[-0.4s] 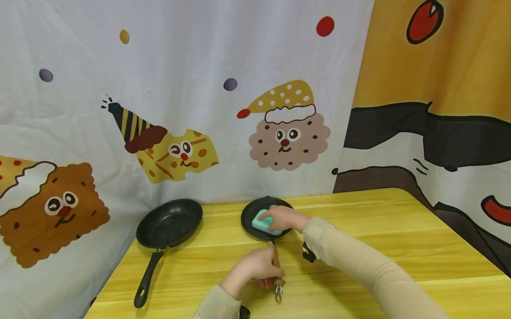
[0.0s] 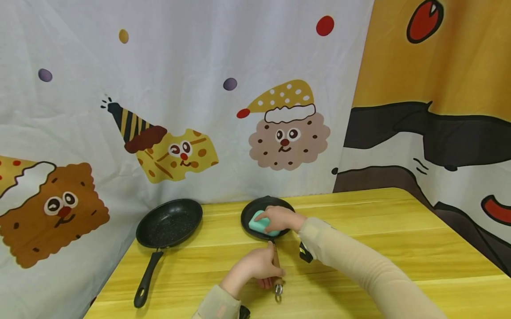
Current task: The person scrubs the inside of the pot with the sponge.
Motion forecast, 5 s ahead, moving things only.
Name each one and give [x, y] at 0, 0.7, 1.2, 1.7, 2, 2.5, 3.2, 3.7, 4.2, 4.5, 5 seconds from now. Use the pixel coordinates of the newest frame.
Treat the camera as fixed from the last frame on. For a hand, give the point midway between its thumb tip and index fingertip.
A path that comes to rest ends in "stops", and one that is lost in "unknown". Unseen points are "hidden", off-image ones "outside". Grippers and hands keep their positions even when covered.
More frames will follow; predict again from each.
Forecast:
teal sponge: [261, 223] [257, 223] [255, 222] [254, 219] [254, 218] [253, 216] [254, 212] [255, 211] [259, 208] [263, 208] [270, 209]
right hand: [260, 228] [255, 228] [254, 226] [252, 224] [252, 222] [252, 219] [252, 215] [254, 212] [258, 209] [262, 208] [268, 210]

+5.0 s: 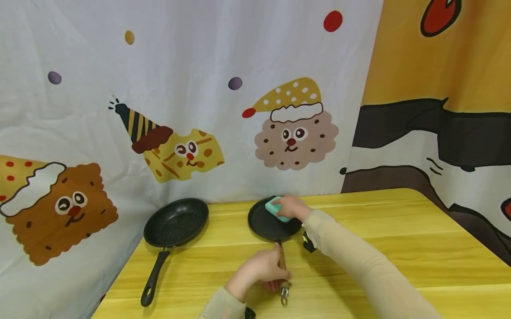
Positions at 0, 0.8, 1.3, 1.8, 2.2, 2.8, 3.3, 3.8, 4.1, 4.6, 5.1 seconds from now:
teal sponge: [276, 209] [279, 215] [277, 219] [276, 220] [273, 223] [268, 224] [262, 222] [259, 215] [259, 213] [262, 212] [270, 215]
right hand: [274, 210] [277, 218] [276, 222] [275, 225] [273, 227] [266, 229] [260, 226] [259, 220] [259, 217] [261, 215] [267, 218]

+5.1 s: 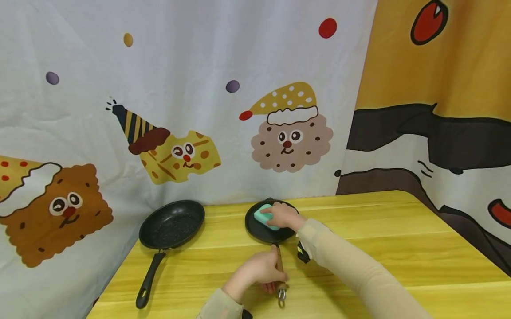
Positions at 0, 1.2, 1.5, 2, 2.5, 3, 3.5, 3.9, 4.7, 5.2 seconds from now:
teal sponge: [266, 216] [283, 205] [284, 206] [299, 207] [338, 205] [354, 199] [352, 198] [347, 191] [279, 190] [249, 192]
flat black pan with wooden handle: [271, 227] [272, 224] [273, 225] [289, 225] [326, 223] [341, 219] stops
left hand: [283, 263] [283, 263] [284, 264] [302, 265] [345, 261] [368, 257] [370, 252] [364, 246] [226, 248] [152, 250]
right hand: [264, 219] [285, 201] [286, 202] [301, 202] [340, 199] [357, 193] [355, 192] [349, 185] [280, 185] [251, 187]

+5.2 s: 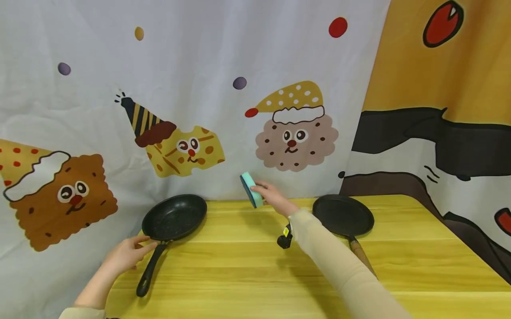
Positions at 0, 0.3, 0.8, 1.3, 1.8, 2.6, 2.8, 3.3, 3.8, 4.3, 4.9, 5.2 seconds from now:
teal sponge: [252, 190] [243, 199] [239, 201] [222, 204] [219, 208] [246, 207] [258, 207] [284, 200] [290, 199] [290, 199] [286, 187] [279, 187]
black frying pan with black handle: [173, 222] [173, 222] [176, 222] [187, 226] [196, 229] [224, 227] [235, 226] [259, 221] [264, 220] stops
left hand: [155, 242] [156, 250] [163, 253] [177, 260] [188, 266] [218, 263] [230, 259] [259, 255] [267, 255] stops
right hand: [254, 184] [247, 191] [242, 195] [225, 199] [221, 201] [250, 202] [263, 200] [288, 195] [296, 194] [295, 194] [291, 183] [280, 182]

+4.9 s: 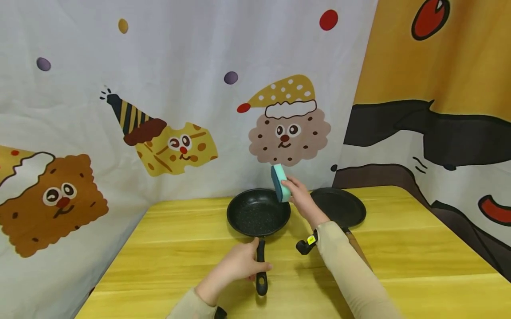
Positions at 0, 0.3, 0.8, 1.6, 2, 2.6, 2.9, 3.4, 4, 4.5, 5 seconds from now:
teal sponge: [280, 183] [273, 182] [275, 202] [275, 222] [273, 224] [264, 225] [260, 226] [254, 225] [247, 221] [243, 216] [243, 212]
right hand: [285, 178] [274, 178] [271, 201] [272, 223] [267, 227] [260, 228] [254, 227] [248, 225] [246, 218] [241, 214] [237, 209]

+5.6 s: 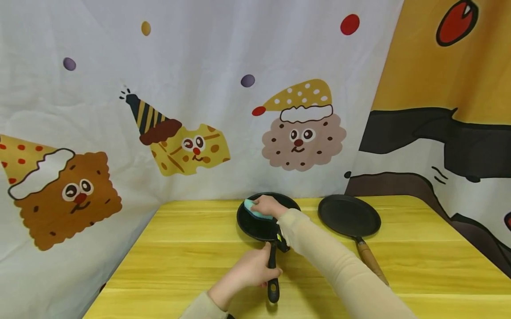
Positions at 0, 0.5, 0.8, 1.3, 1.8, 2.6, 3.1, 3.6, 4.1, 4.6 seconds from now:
teal sponge: [255, 210] [257, 205] [259, 204] [260, 205] [264, 202] [274, 202] [279, 203] [284, 208] [287, 212] [293, 222]
right hand: [252, 206] [256, 208] [259, 209] [261, 211] [267, 206] [277, 206] [283, 207] [288, 213] [289, 219] [295, 223]

